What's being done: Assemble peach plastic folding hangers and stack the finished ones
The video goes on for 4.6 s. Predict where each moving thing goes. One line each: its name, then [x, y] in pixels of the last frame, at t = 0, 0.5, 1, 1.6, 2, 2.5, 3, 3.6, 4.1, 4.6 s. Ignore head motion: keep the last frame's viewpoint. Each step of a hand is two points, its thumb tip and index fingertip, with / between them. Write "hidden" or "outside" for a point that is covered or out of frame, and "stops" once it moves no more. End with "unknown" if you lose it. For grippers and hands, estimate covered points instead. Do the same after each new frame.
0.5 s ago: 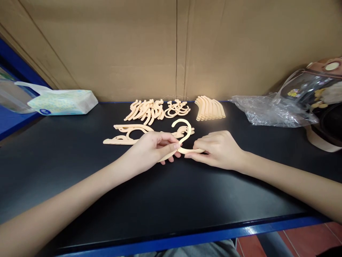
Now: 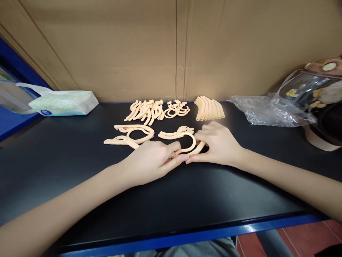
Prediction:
peach folding hanger body with hook: [179, 153] [182, 155] [184, 148] [191, 149] [196, 150] [198, 142] [201, 144] [200, 143] [203, 138] [206, 135]
left hand: [185, 156]/[171, 161] [185, 160]/[173, 165] [182, 154]/[169, 157] [184, 163]/[181, 157] [183, 159]/[193, 155] [182, 156]/[187, 153] [181, 157]/[192, 151] [183, 157]/[182, 154] [172, 137]/[172, 136] [174, 139]/[170, 137]
right hand: [183, 161]/[201, 148] [184, 167]/[191, 142] [196, 138]/[194, 135] [191, 135]/[190, 134] [196, 135]/[192, 135] [199, 133]/[187, 131] [201, 135]/[189, 136] [192, 150]/[194, 149] [192, 154]/[195, 155] [192, 153]/[190, 148]

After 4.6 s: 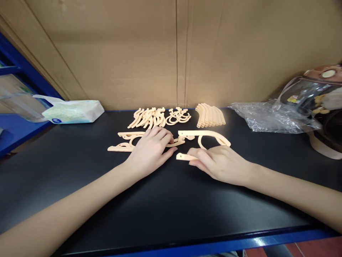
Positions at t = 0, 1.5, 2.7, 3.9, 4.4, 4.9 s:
peach hanger arm extension: [172, 143] [167, 135] [165, 148] [168, 155] [169, 158] [169, 159]
left hand: [176, 147]/[172, 144] [155, 140]/[165, 135] [175, 149]/[167, 157] [179, 154]/[171, 162] [184, 165]/[170, 163] [183, 160]/[170, 163]
right hand: [193, 162]/[191, 156] [194, 154]/[184, 147] [196, 154]/[186, 150] [193, 156]/[183, 148] [194, 156]/[184, 151] [191, 160]/[184, 154]

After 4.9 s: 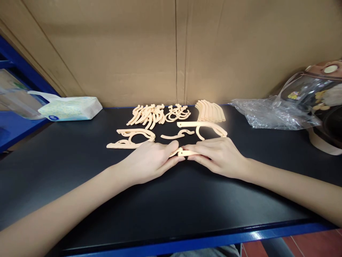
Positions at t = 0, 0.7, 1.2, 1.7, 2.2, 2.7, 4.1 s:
peach folding hanger body with hook: [205, 136] [204, 142] [204, 141] [203, 141] [204, 141] [206, 136] [204, 144]

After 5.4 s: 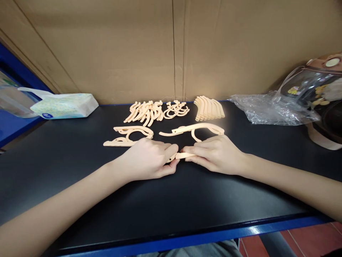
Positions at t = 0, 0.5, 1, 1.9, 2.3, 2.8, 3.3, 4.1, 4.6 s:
peach folding hanger body with hook: [201, 138] [194, 136] [193, 138] [194, 133] [193, 137] [194, 138] [192, 140] [181, 160] [181, 171]
peach hanger arm extension: [165, 157] [161, 153] [158, 148] [172, 131] [177, 138] [182, 147] [175, 145] [174, 148] [173, 154]
left hand: [175, 157]/[165, 160] [174, 155]/[166, 157] [165, 155]/[163, 159] [164, 143]/[169, 148] [174, 154]/[171, 149] [168, 155]/[170, 157] [169, 148]/[179, 145] [168, 144]/[167, 145] [173, 159]/[175, 150]
right hand: [189, 157]/[184, 152] [193, 147]/[191, 141] [198, 131]/[191, 132] [199, 130]/[194, 125] [199, 129]/[194, 126] [199, 128]/[196, 125] [196, 136]/[192, 130] [188, 172]/[181, 155] [188, 164]/[199, 161]

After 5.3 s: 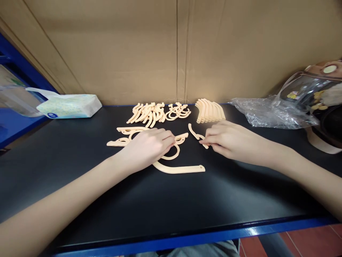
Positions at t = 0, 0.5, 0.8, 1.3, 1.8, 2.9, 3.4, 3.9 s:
peach folding hanger body with hook: [168, 156] [167, 152] [170, 155] [171, 148] [171, 148] [175, 145] [176, 148] [177, 148]
peach hanger arm extension: [177, 141] [175, 135] [175, 135] [172, 134] [174, 133] [179, 131] [183, 134] [183, 135]
peach hanger arm extension: [198, 137] [222, 166] [206, 177] [209, 163] [208, 144] [211, 145] [212, 150] [213, 150]
left hand: [172, 144]/[174, 146] [171, 136]/[172, 137] [181, 167]/[180, 162] [184, 162]/[181, 162] [183, 161]/[179, 160] [185, 159]/[182, 160] [185, 162]/[180, 164] [185, 162]/[182, 164]
right hand: [210, 144]/[206, 149] [200, 151]/[207, 150] [199, 162]/[215, 155] [198, 147]/[212, 148] [202, 145]/[208, 147] [203, 149]/[211, 156] [206, 153]/[213, 157] [206, 153]/[213, 158]

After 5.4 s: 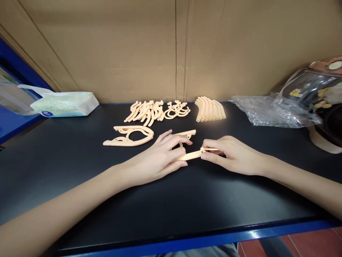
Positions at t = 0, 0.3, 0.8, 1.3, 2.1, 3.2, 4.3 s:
peach hanger arm extension: [184, 136] [185, 137] [185, 137] [185, 138] [186, 139] [186, 139] [171, 132]
peach hanger arm extension: [213, 150] [213, 153] [214, 154] [215, 153] [215, 155] [216, 157] [194, 156]
left hand: [185, 164]/[183, 165] [185, 165]/[182, 166] [186, 164]/[184, 165] [185, 163]/[188, 163] [185, 164]/[190, 163] [185, 166]/[185, 166] [176, 146]/[180, 139]
right hand: [200, 157]/[215, 159] [202, 157]/[214, 160] [203, 158]/[213, 155] [201, 155]/[212, 155] [200, 157]/[212, 153] [202, 159]/[213, 160] [204, 182]/[205, 175]

